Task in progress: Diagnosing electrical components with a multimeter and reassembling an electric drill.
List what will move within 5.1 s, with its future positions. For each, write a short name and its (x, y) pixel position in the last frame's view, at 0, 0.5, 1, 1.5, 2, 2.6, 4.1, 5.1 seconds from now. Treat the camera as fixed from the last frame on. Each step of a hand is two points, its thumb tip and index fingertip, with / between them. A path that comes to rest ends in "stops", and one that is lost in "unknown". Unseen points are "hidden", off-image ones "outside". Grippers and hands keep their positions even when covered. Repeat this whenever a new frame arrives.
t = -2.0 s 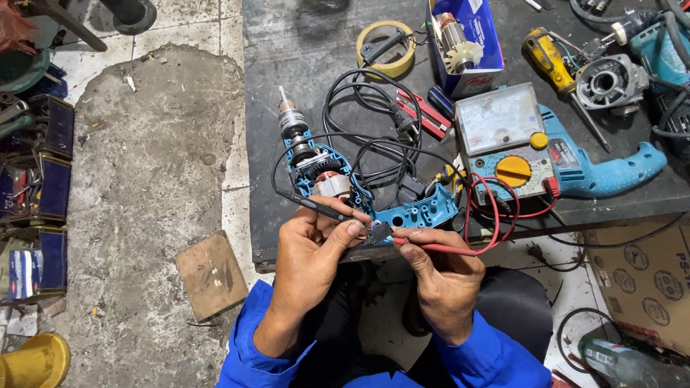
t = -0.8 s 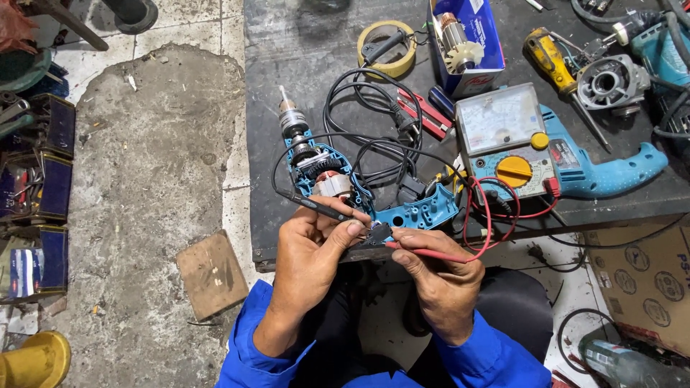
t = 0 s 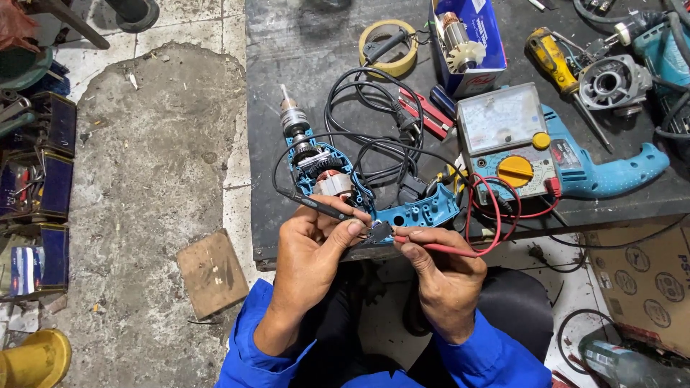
black multimeter probe: (323, 207) (324, 208) (324, 208) (324, 208) (327, 209) (331, 215) (333, 224) (332, 207)
red multimeter probe: (433, 246) (433, 246) (431, 250) (427, 252) (431, 249) (420, 248) (420, 254) (429, 248)
left hand: (360, 220)/(358, 217) (360, 221)/(360, 218) (361, 221)/(359, 218) (361, 221)/(359, 217) (362, 221)/(362, 219) (368, 229)/(363, 221) (375, 223)/(368, 220) (366, 215)/(360, 209)
right hand: (403, 244)/(410, 238) (402, 244)/(411, 238) (402, 251)/(408, 243) (395, 253)/(402, 245) (400, 248)/(407, 241) (386, 254)/(403, 241) (384, 251)/(398, 246) (403, 252)/(419, 240)

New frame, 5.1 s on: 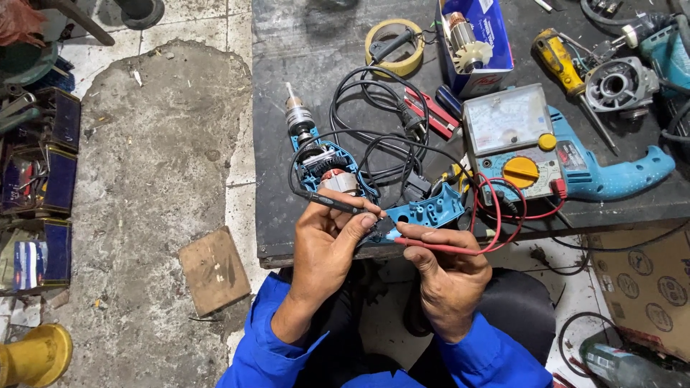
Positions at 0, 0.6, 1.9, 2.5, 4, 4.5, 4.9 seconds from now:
black multimeter probe: (337, 205) (338, 204) (335, 204) (334, 204) (332, 220) stops
left hand: (372, 213)/(366, 207) (373, 214)/(367, 208) (373, 214)/(365, 206) (372, 215)/(366, 207) (370, 232)/(361, 221) stops
right hand: (408, 251)/(424, 239) (405, 251)/(423, 238) (412, 237)/(432, 226) (406, 243)/(428, 234) (395, 253)/(415, 244) (398, 252)/(418, 243) (399, 249)/(417, 242)

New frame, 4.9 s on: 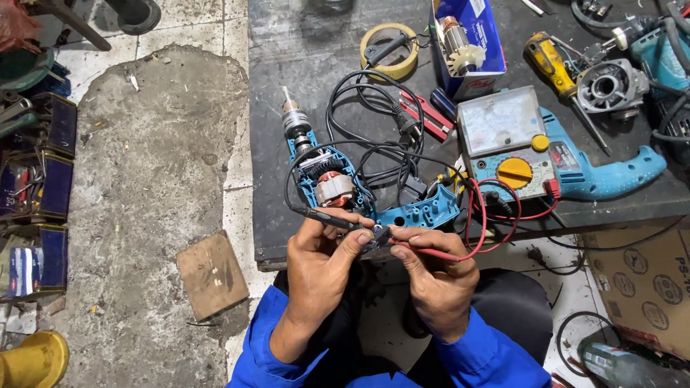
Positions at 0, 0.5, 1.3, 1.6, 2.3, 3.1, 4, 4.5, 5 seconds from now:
open blue drill body with motor: (334, 189) (334, 188) (332, 187) (332, 187) (332, 187) (327, 195) (325, 197) (322, 195) (318, 194)
black multimeter probe: (330, 219) (325, 214) (326, 210) (324, 212) (336, 188) (317, 169) stops
red multimeter probe: (429, 251) (428, 250) (432, 253) (432, 253) (410, 233) (441, 188) (374, 132) stops
left hand: (367, 232)/(357, 222) (365, 229)/(355, 221) (359, 221)/(351, 211) (363, 224)/(353, 217) (364, 209)/(360, 186) (360, 239)/(363, 232) (342, 244)/(339, 237) (339, 247)/(323, 210) (298, 208)/(300, 186)
right hand: (395, 250)/(413, 243) (396, 251)/(415, 244) (401, 252)/(421, 244) (399, 252)/(421, 245) (379, 243)/(381, 222) (424, 202)/(432, 175) (383, 252)/(386, 244) (378, 267)/(381, 261) (328, 209)/(330, 175)

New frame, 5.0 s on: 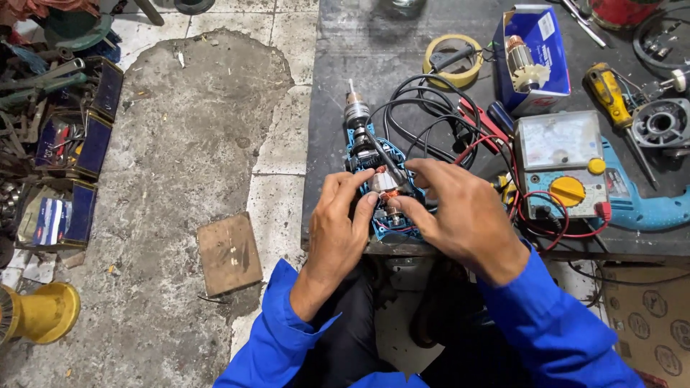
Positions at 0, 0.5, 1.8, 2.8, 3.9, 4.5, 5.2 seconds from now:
black multimeter probe: (385, 158) (479, 158) (397, 119) stops
left hand: (369, 190)/(371, 170) (392, 179)/(344, 135) (394, 178)/(354, 145) (387, 178)/(350, 145) (379, 229)/(362, 208) (380, 228)/(373, 201) (383, 226)/(381, 199)
right hand: (399, 194)/(405, 163) (456, 148)/(473, 128) (408, 142)/(414, 160) (380, 148)/(395, 163) (381, 146)/(402, 169) (386, 143)/(408, 166) (389, 147)/(405, 166)

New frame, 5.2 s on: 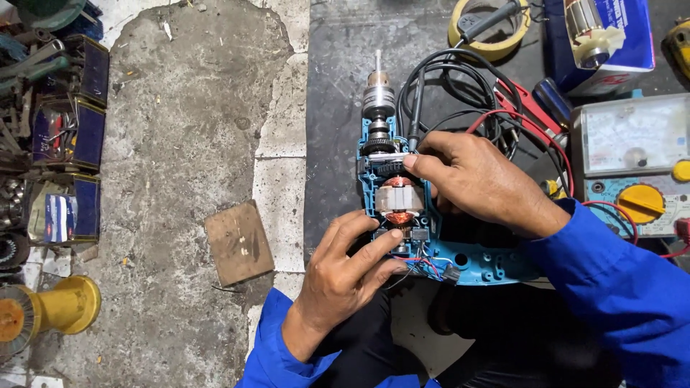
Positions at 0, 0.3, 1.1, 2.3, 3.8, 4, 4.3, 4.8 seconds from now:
left hand: (402, 266)/(398, 232) (403, 266)/(400, 233) (403, 266)/(384, 242) (402, 266)/(388, 235) (402, 265)/(387, 236) (402, 265)/(386, 236) (402, 266)/(391, 234) (404, 263)/(415, 236)
right hand: (406, 157)/(428, 182) (398, 160)/(442, 180) (401, 158)/(434, 182) (420, 161)/(419, 177) (405, 158)/(423, 181) (409, 159)/(424, 181) (399, 160)/(430, 183) (410, 160)/(423, 182)

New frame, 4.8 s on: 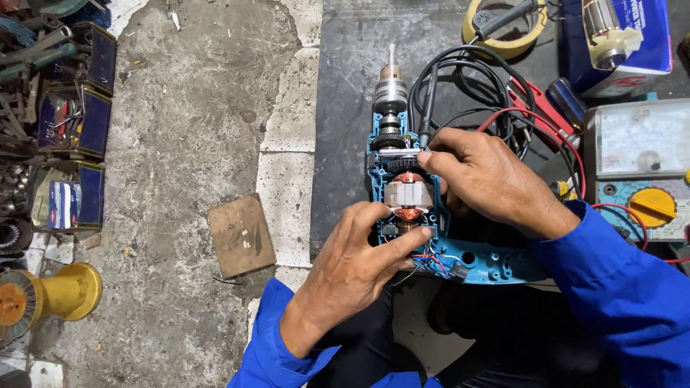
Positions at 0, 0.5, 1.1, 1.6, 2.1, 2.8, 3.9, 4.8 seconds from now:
open blue drill body with motor: (408, 194) (409, 196) (410, 195) (412, 197) (410, 198) (411, 200) (380, 219) (370, 259)
small black drill switch: (458, 273) (458, 273) hidden hidden hidden (463, 284) (435, 300) (320, 352)
left hand: (413, 259)/(425, 232) (411, 267)/(399, 230) (401, 258)/(395, 234) (401, 259)/(395, 236) (400, 260)/(393, 239) (417, 196)/(358, 136) (393, 218)/(349, 154) (387, 292)/(426, 189)
right hand: (423, 155)/(435, 178) (434, 188)/(442, 175) (450, 268)/(425, 237) (456, 265)/(428, 236) (454, 267)/(426, 246) (428, 280)/(460, 237) (413, 359)/(434, 268) (518, 185)/(512, 153)

